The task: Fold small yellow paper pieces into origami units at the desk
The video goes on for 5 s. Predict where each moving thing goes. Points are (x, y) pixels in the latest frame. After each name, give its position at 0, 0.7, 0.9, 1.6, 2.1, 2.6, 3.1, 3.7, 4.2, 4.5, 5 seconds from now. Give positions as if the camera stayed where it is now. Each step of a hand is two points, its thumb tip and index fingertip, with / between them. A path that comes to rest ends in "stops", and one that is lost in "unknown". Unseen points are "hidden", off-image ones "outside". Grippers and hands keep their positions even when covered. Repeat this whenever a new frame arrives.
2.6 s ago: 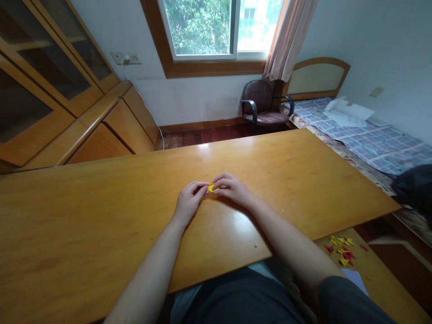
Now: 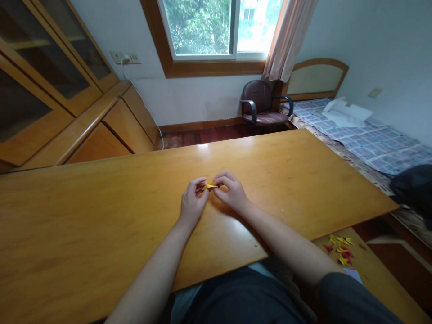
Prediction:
small yellow folded paper: (209, 186) (211, 185) (210, 184) (212, 187) (212, 189) (216, 190) (218, 184) (216, 189) (215, 189) (216, 190) (211, 186)
left hand: (207, 190)/(205, 181) (210, 191)/(209, 182) (207, 190)/(206, 182) (210, 192)/(210, 190) (209, 191)/(210, 190) (213, 192)/(211, 190) (207, 186)/(205, 187) (206, 185)/(206, 185) (206, 186)/(207, 187) (206, 187)/(206, 189) (204, 183)/(202, 185)
right hand: (216, 187)/(214, 188) (217, 186)/(216, 188) (216, 186)/(215, 188) (217, 186)/(216, 188) (214, 187)/(216, 180) (214, 186)/(216, 178) (211, 190)/(211, 182) (209, 196)/(206, 186) (211, 198)/(206, 188) (211, 199)/(206, 188) (214, 186)/(214, 182)

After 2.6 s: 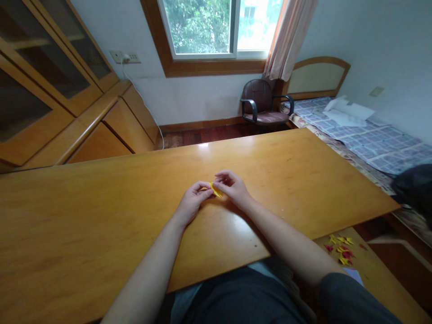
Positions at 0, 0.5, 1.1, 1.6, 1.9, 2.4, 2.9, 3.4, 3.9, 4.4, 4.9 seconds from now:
left hand: (213, 191)/(211, 189) (206, 185)/(205, 186) (206, 184)/(206, 184) (205, 185)/(207, 187) (206, 186)/(206, 188) (203, 183)/(202, 185) (213, 194)/(215, 187) (212, 194)/(213, 193) (209, 192)/(210, 192) stops
right hand: (214, 185)/(216, 177) (210, 189)/(211, 181) (208, 196)/(206, 185) (211, 197)/(205, 188) (211, 198)/(206, 188) (214, 185)/(213, 181) (213, 187)/(216, 185) (215, 185)/(215, 183) (216, 189)/(214, 188) (216, 187)/(216, 190) (213, 186)/(217, 183)

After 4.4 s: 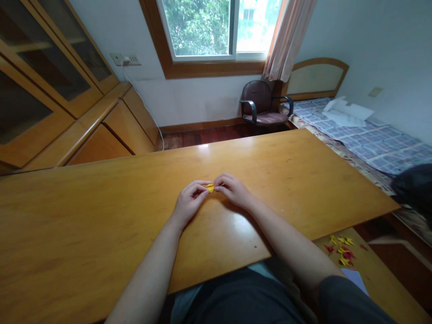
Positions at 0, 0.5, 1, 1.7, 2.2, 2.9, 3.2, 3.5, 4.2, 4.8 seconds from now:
left hand: (209, 192)/(208, 194) (209, 190)/(207, 191) (210, 191)/(207, 183) (211, 191)/(209, 189) (207, 186)/(204, 185) (207, 187)/(204, 186) (207, 188)/(204, 186) (206, 187)/(202, 184) (207, 188)/(204, 184) (207, 189)/(207, 186)
right hand: (216, 188)/(216, 191) (213, 187)/(216, 184) (214, 187)/(216, 181) (213, 189)/(213, 182) (210, 192)/(211, 186) stops

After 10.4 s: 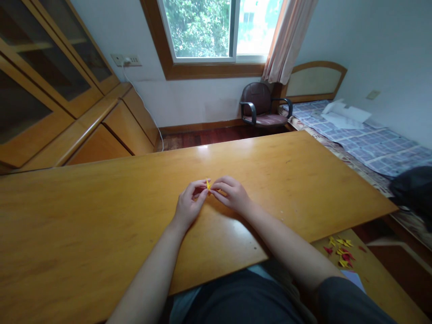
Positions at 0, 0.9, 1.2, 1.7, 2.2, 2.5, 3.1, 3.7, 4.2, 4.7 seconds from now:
right hand: (213, 193)/(211, 192) (211, 190)/(212, 190) (211, 189)/(211, 191) (212, 189)/(211, 188) (215, 186)/(217, 178) (214, 187)/(216, 180) (211, 191)/(213, 182) (212, 191)/(210, 188) stops

